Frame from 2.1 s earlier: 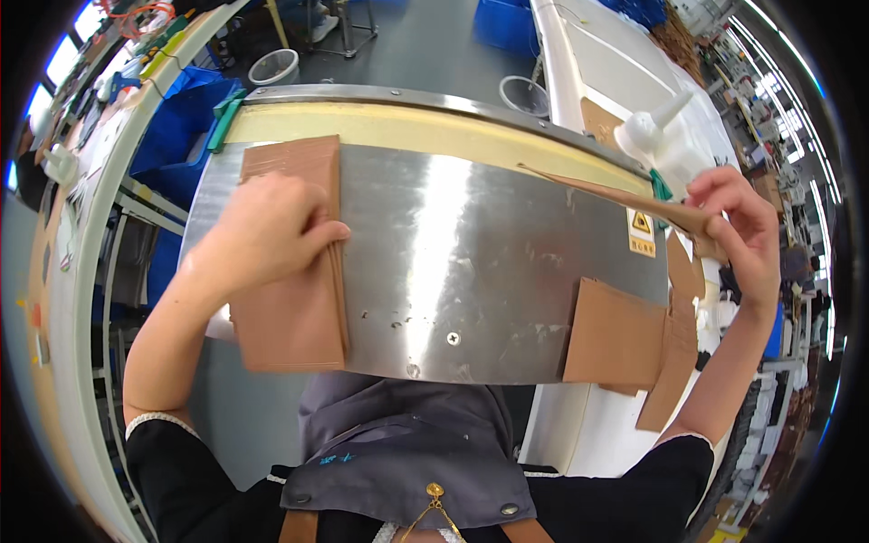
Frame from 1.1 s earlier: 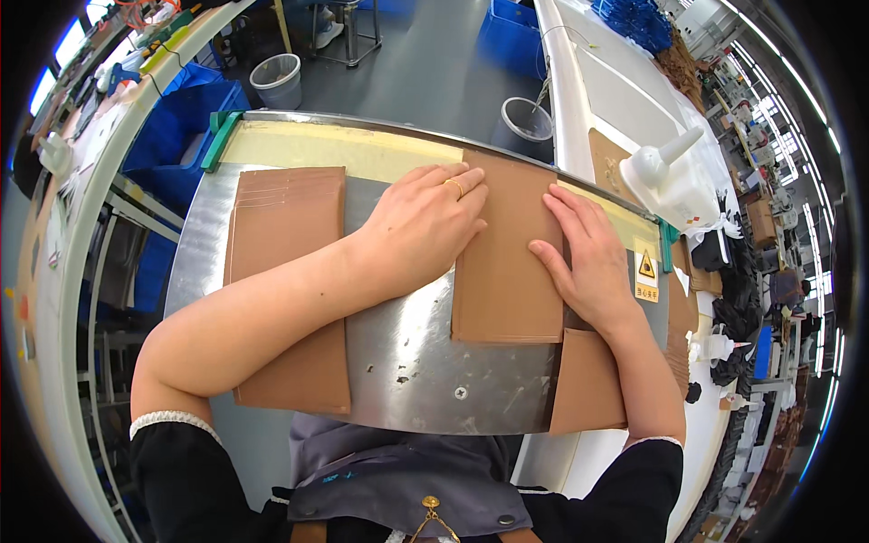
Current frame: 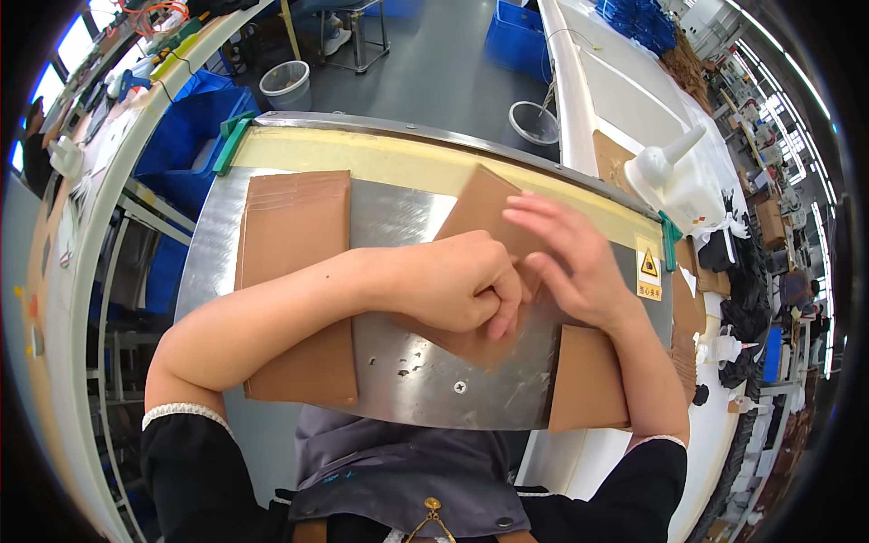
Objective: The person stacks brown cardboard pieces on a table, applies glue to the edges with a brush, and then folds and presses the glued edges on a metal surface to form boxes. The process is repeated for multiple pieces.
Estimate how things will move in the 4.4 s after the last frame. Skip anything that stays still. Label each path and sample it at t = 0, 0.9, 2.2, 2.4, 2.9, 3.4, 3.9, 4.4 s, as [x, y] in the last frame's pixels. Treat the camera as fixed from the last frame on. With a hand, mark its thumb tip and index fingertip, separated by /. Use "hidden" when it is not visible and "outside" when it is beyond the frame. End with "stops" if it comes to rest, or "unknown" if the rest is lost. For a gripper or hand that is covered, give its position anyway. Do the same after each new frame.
brown rectangular cardboard piece: [482, 265] [498, 243] [502, 208] [501, 205] [506, 205] [508, 211] [608, 336] [587, 351]
brown rectangular cardboard piece: [296, 288] [296, 288] [296, 288] [296, 288] [296, 288] [296, 288] [297, 292] [462, 269]
left hand: [476, 304]/[490, 323] [495, 255]/[471, 170] [485, 255]/[446, 168] [482, 251]/[447, 165] [478, 253]/[443, 167] [482, 261]/[447, 179] [336, 260]/[298, 261] [514, 238]/[486, 208]
right hand: [532, 255]/[520, 218] [548, 228]/[551, 193] [554, 230]/[565, 197] [555, 227]/[567, 192] [556, 224]/[576, 196] [547, 244]/[560, 214] [658, 359]/[667, 340] [558, 220]/[547, 187]

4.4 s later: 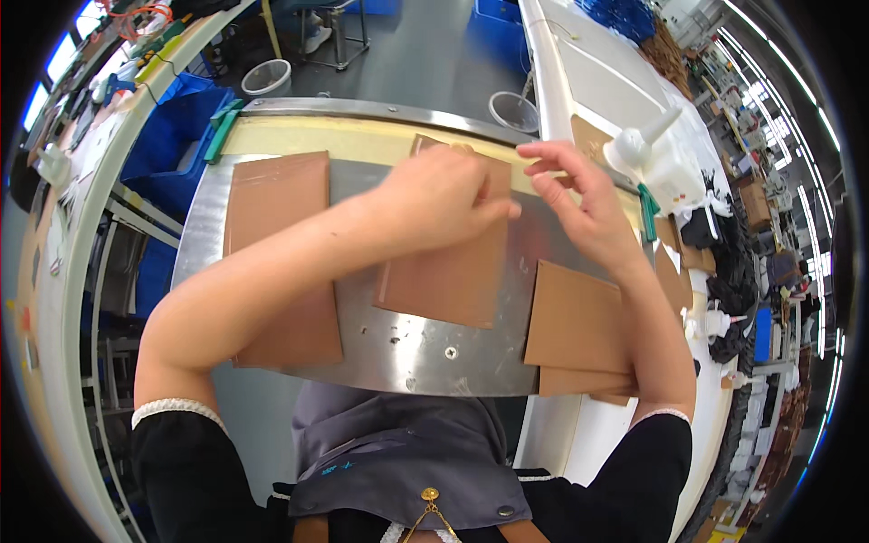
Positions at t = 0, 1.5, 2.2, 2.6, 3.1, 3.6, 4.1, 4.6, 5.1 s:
brown rectangular cardboard piece: [448, 242] [454, 244] [482, 214] [478, 215] [485, 226] [474, 184] [480, 181] [480, 183] [531, 161]
left hand: [496, 211]/[468, 185] [456, 253]/[479, 233] [473, 224]/[451, 156] [472, 219]/[443, 151] [442, 225]/[447, 170] [470, 237]/[434, 161] [466, 223]/[422, 142] [461, 227]/[422, 149] [328, 247]/[287, 232]
right hand: [538, 192]/[526, 162] [525, 207]/[514, 179] [531, 198]/[522, 165] [521, 203]/[520, 167] [527, 192]/[526, 163] [555, 184]/[557, 162] [536, 199]/[547, 161] [516, 221]/[535, 171] [608, 184]/[612, 178]

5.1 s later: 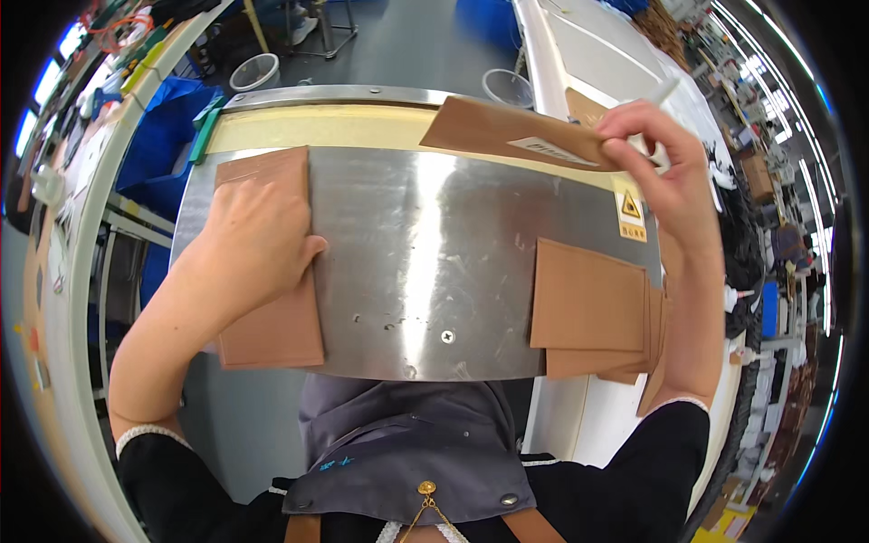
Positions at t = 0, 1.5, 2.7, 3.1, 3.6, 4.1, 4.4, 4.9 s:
brown rectangular cardboard piece: [523, 136] [572, 298] stops
brown rectangular cardboard piece: [267, 261] [460, 198] [462, 204] [454, 200] [423, 242] [443, 196] [464, 191] [467, 192]
left hand: [320, 238]/[277, 227] [448, 200]/[442, 139] [449, 206]/[432, 140] [467, 209]/[457, 179] [405, 235]/[405, 179] [451, 195]/[476, 157] [444, 188]/[427, 127] [449, 189]/[426, 129]
right hand: [607, 156]/[611, 150] [504, 187]/[512, 143] [506, 180]/[511, 139] [519, 170]/[518, 139] [502, 207]/[477, 173] [499, 195]/[495, 162] [510, 182]/[512, 140] [509, 181]/[512, 140]

